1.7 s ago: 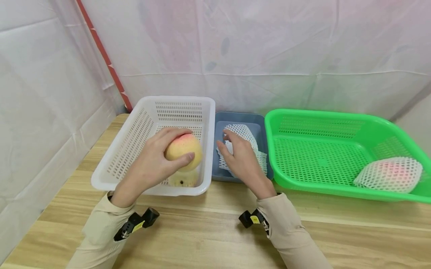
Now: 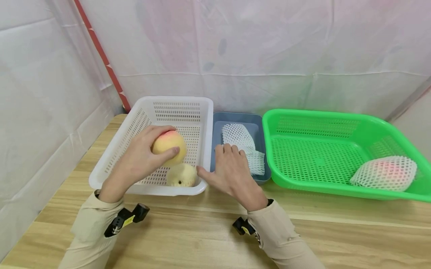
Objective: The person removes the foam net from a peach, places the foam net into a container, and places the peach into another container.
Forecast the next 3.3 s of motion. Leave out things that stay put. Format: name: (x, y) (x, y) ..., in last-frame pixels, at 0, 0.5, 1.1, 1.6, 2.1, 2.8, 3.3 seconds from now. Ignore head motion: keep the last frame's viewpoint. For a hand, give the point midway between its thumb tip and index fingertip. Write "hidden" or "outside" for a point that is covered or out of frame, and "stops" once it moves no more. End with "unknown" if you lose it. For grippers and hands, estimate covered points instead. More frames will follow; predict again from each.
yellow peach with red blush: (169, 148) (159, 154) (153, 163) (152, 165) (151, 170) stops
left hand: (181, 140) (170, 145) (164, 156) (164, 158) (160, 156) (174, 153) (254, 154)
right hand: (215, 164) (215, 164) (215, 164) (214, 164) (215, 164) (214, 164) (249, 154)

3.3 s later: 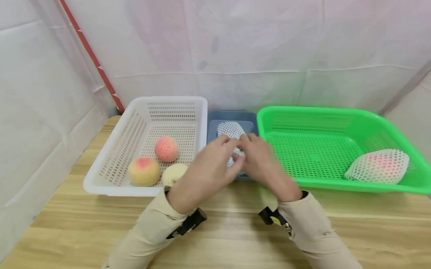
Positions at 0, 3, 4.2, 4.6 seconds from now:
pink and cream peach: (384, 166) (365, 165) (329, 157) (327, 158)
white foam net: (378, 167) (359, 166) (322, 158) (319, 158)
left hand: (249, 153) (279, 158) (277, 158) (275, 156)
right hand: (244, 152) (379, 166) (336, 158) (332, 159)

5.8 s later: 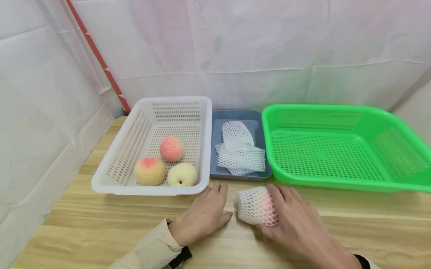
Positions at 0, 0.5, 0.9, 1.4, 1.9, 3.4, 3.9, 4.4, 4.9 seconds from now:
pink and cream peach: (263, 206) (264, 203) (263, 202) (260, 202) (263, 197) (243, 184) (235, 176) (213, 156) (200, 150)
white foam net: (258, 206) (260, 203) (259, 202) (256, 202) (259, 195) (251, 186) (247, 177) (267, 147) (250, 139)
left hand: (234, 206) (230, 204) (230, 204) (235, 204) (253, 187) (253, 188) (242, 175) (226, 154) (210, 142)
right hand: (271, 206) (276, 202) (275, 203) (267, 206) (270, 199) (255, 186) (256, 176) (286, 143) (271, 145)

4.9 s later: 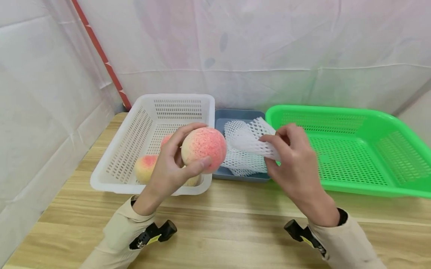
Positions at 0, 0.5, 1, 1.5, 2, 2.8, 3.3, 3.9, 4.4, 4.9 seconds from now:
pink and cream peach: (204, 150) (205, 150) (205, 151) (206, 151) (207, 151) (204, 151) (201, 151) (194, 148) (167, 150) (146, 147)
white foam net: (255, 140) (250, 138) (236, 150) (242, 150) (238, 150) (237, 151) (237, 147) stops
left hand: (214, 142) (215, 142) (215, 143) (216, 145) (217, 144) (214, 142) (211, 140) (204, 136) (177, 140) (157, 136)
right hand: (276, 147) (273, 142) (254, 153) (236, 174) (244, 155) (248, 152) (247, 154) (243, 156) (228, 161) (221, 162)

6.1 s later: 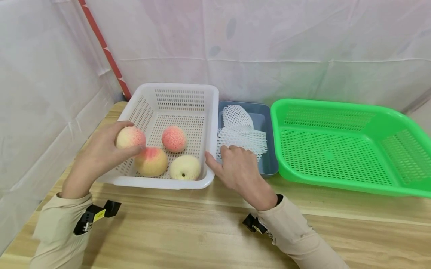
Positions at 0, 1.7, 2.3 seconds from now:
pink and cream peach: (131, 140) (171, 115) (171, 115)
left hand: (140, 135) (155, 155) unknown

